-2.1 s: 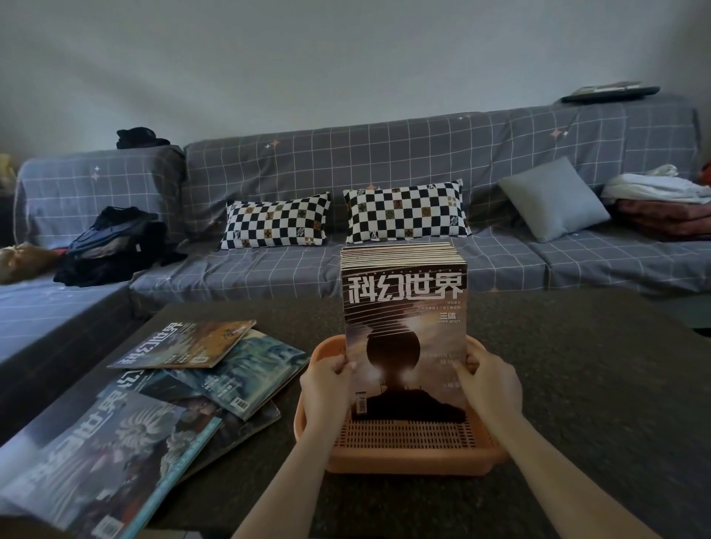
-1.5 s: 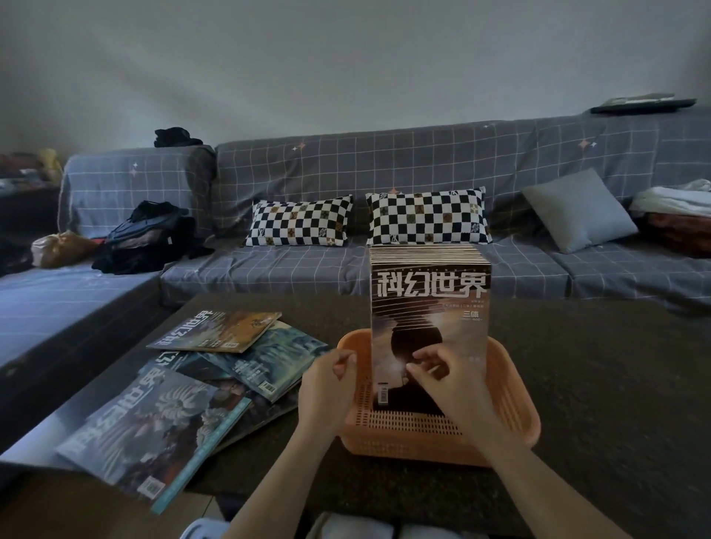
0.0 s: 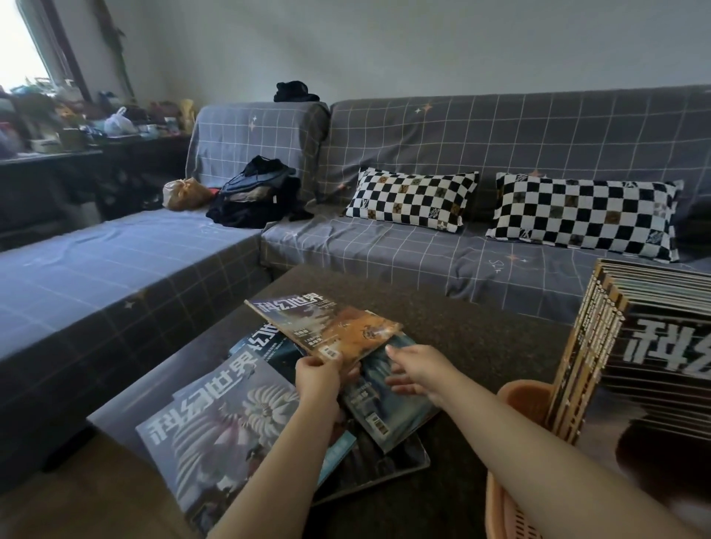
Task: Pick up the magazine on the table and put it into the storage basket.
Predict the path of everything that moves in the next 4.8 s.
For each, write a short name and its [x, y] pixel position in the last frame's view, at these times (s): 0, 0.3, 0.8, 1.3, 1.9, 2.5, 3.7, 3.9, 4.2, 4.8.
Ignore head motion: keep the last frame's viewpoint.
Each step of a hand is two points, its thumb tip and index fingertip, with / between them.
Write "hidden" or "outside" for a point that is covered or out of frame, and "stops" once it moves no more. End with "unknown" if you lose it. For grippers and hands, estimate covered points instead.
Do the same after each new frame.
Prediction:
magazine with orange desert and planet cover: [324, 326] [345, 379] [459, 369] outside [706, 461] [704, 464] [659, 446] [655, 444] [656, 445] [673, 452]
left hand: [341, 357]/[329, 359] [329, 428]/[321, 416] [349, 535]/[347, 430] [589, 457]/[575, 415] [592, 464]/[600, 447] [592, 456]/[596, 457] [597, 456]/[572, 422] [603, 459]/[597, 433] [610, 463]/[594, 427] [602, 500]/[577, 459]
right hand: [385, 348]/[393, 353] [399, 384]/[404, 379] [548, 472]/[521, 393] outside outside outside outside outside outside outside

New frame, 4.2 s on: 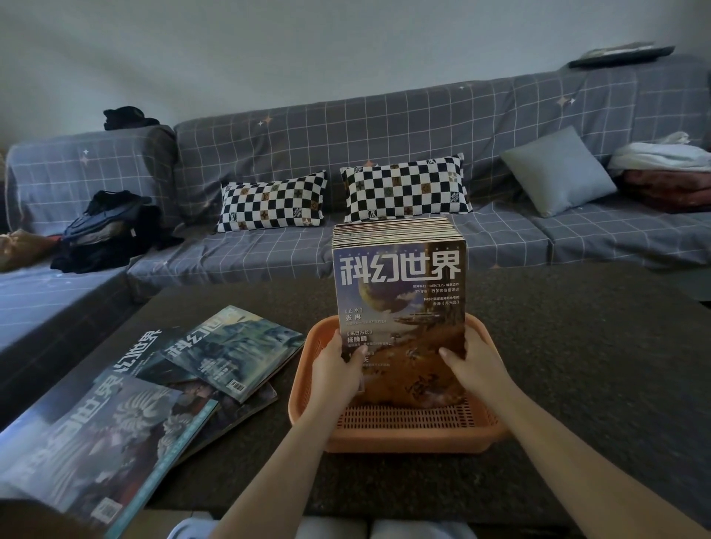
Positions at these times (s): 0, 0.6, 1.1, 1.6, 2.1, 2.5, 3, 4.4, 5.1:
magazine with orange desert and planet cover: [402, 327] [403, 326] [410, 313] [410, 313] [410, 313] [410, 313] [410, 313] hidden hidden
magazine with teal mountain cover: [235, 350] [235, 350] [235, 350] [235, 350] [234, 349] [242, 349] [195, 329] [403, 329] [404, 330]
left hand: [362, 343]/[358, 328] [352, 363]/[346, 348] [336, 361]/[344, 355] [255, 355]/[253, 346] [224, 361]/[209, 367] [226, 358]/[216, 358] [155, 362]/[147, 349] [351, 353]/[343, 348] [350, 351]/[355, 362]
right hand: [437, 347]/[446, 319] [443, 356]/[462, 338] [388, 370]/[387, 363] [288, 346]/[286, 339] [254, 342]/[272, 330] [253, 338]/[283, 328] [221, 320]/[237, 321] [451, 345]/[461, 315] [449, 347]/[462, 308]

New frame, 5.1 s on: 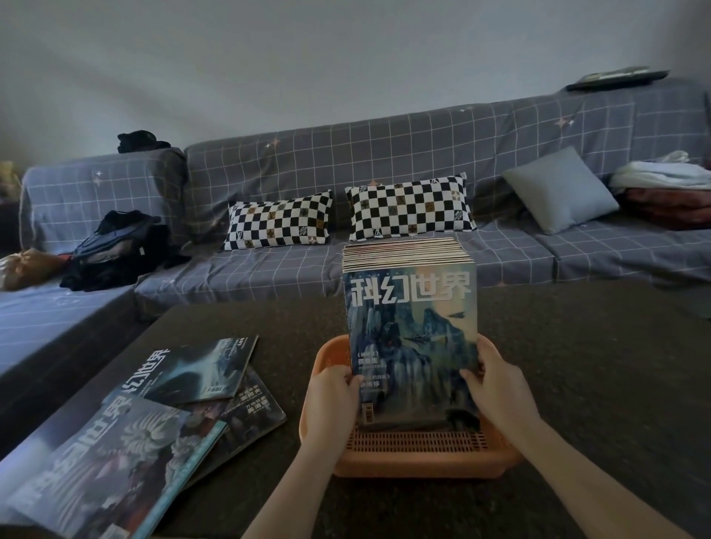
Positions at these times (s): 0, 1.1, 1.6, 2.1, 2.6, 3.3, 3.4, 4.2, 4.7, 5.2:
magazine with teal mountain cover: [413, 349] [422, 335] [422, 335] [422, 335] [422, 335] [422, 335] [422, 335] hidden hidden hidden
magazine with white spiral shell cover: [120, 465] [120, 465] [120, 465] [120, 465] [121, 463] [264, 363] [290, 354] [422, 346] [416, 351] [416, 351]
left hand: [360, 371]/[365, 383] [321, 368]/[316, 355] [217, 390]/[219, 380] [166, 439]/[156, 437] [161, 454]/[151, 447] [206, 386]/[194, 374] [231, 376]/[218, 360] [369, 363]/[367, 362] [363, 365]/[354, 358] [360, 367]/[362, 360]
right hand: [460, 368]/[472, 328] [385, 378]/[386, 368] [251, 378]/[252, 369] [195, 421]/[211, 411] [186, 428]/[184, 425] [331, 373]/[324, 368] [359, 375]/[351, 368] [469, 368]/[476, 348] [464, 368]/[475, 338] [459, 366]/[473, 330]

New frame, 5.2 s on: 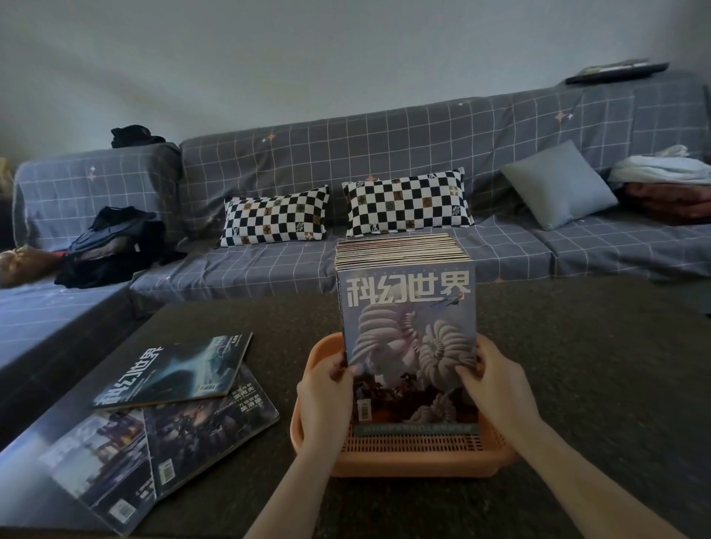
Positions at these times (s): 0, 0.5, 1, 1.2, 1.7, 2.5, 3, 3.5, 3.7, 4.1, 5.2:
black magazine with blue light burst cover: [179, 370] [179, 370] [179, 370] [179, 370] [179, 370] [176, 371] [180, 369] [184, 373] [175, 358] [223, 323] [415, 350]
left hand: [353, 366]/[355, 359] [353, 363]/[359, 367] [333, 359]/[323, 342] [325, 366]/[321, 352] [239, 372]/[238, 362] [193, 389]/[192, 387] [198, 385]/[198, 384] [190, 396]/[183, 388] [167, 399]/[158, 383] [179, 419]/[171, 374] [359, 371]/[355, 371]
right hand: [454, 365]/[468, 328] [452, 366]/[462, 327] [446, 362]/[460, 356] [409, 368]/[417, 361] [279, 362]/[283, 350] [218, 363]/[236, 362] [219, 357]/[242, 354] [216, 377]/[233, 368] [230, 362]/[243, 351] [291, 350]/[290, 327] [463, 370]/[470, 337]

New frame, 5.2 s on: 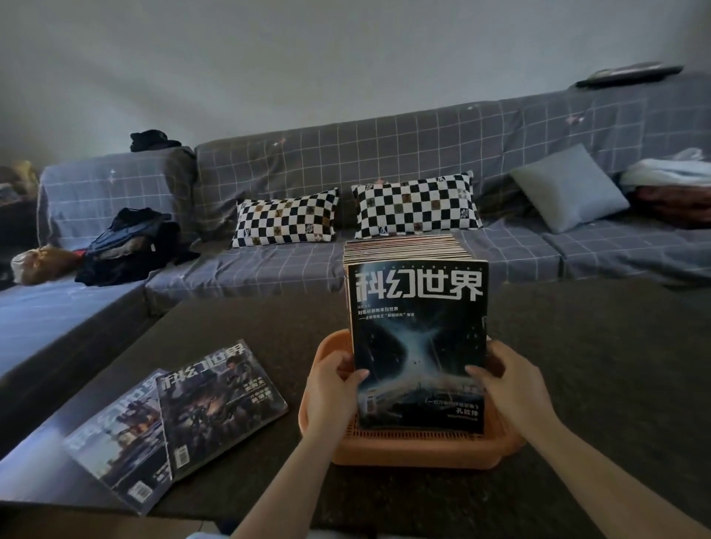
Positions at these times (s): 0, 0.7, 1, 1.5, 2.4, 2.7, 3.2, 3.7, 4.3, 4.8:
dark magazine with armored figures cover: [218, 406] [218, 406] [218, 406] [218, 406] [218, 406] [218, 406] [214, 393] [186, 372] [274, 336] [397, 317]
left hand: [364, 365]/[361, 364] [365, 373]/[353, 356] [356, 367]/[357, 360] [357, 361]/[340, 345] [247, 385]/[249, 374] [202, 407]/[199, 397] [199, 414]/[185, 417] [155, 430]/[136, 412] [212, 406]/[205, 373] [334, 372]/[333, 355]
right hand: [465, 365]/[473, 335] [465, 370]/[477, 331] [465, 368]/[474, 323] [465, 368]/[480, 331] [289, 377]/[286, 363] [248, 385]/[256, 369] [245, 392]/[266, 383] [229, 386]/[243, 391] [324, 368]/[324, 343] [441, 360]/[440, 333]

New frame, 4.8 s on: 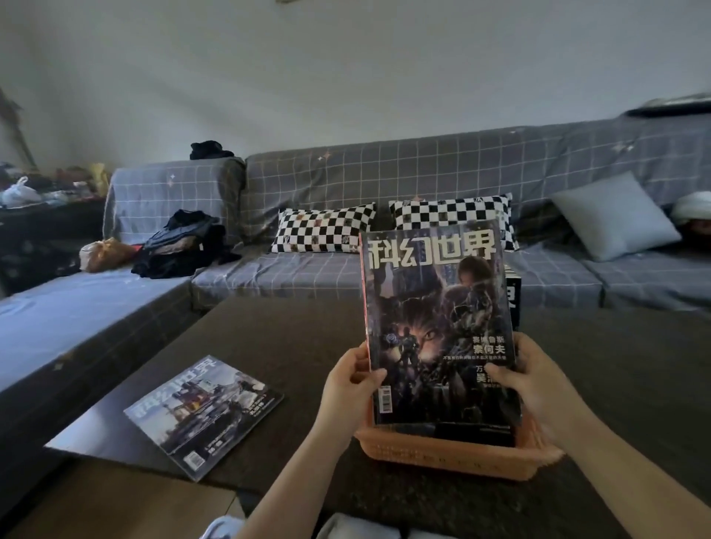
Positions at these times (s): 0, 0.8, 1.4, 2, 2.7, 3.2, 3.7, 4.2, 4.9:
dark magazine with armored figures cover: [439, 325] [454, 363] [452, 364] [454, 354] stops
magazine with pale sky and industrial tower cover: [203, 413] [203, 413] [203, 413] [203, 413] [203, 413] [203, 408] [208, 417] [226, 402] [395, 332]
left hand: [378, 369]/[377, 354] [397, 381]/[394, 371] [396, 376]/[405, 387] [376, 360]/[385, 367] [239, 390]/[238, 382] [200, 424]/[189, 421] [192, 450]/[170, 449] [181, 464]/[171, 441] [342, 371]/[331, 347]
right hand: [482, 368]/[483, 342] [499, 395]/[506, 367] [498, 387]/[517, 341] [482, 372]/[489, 359] [277, 376]/[280, 364] [247, 396]/[265, 381] [254, 413]/[282, 409] [263, 422]/[277, 410] [434, 362]/[443, 338]

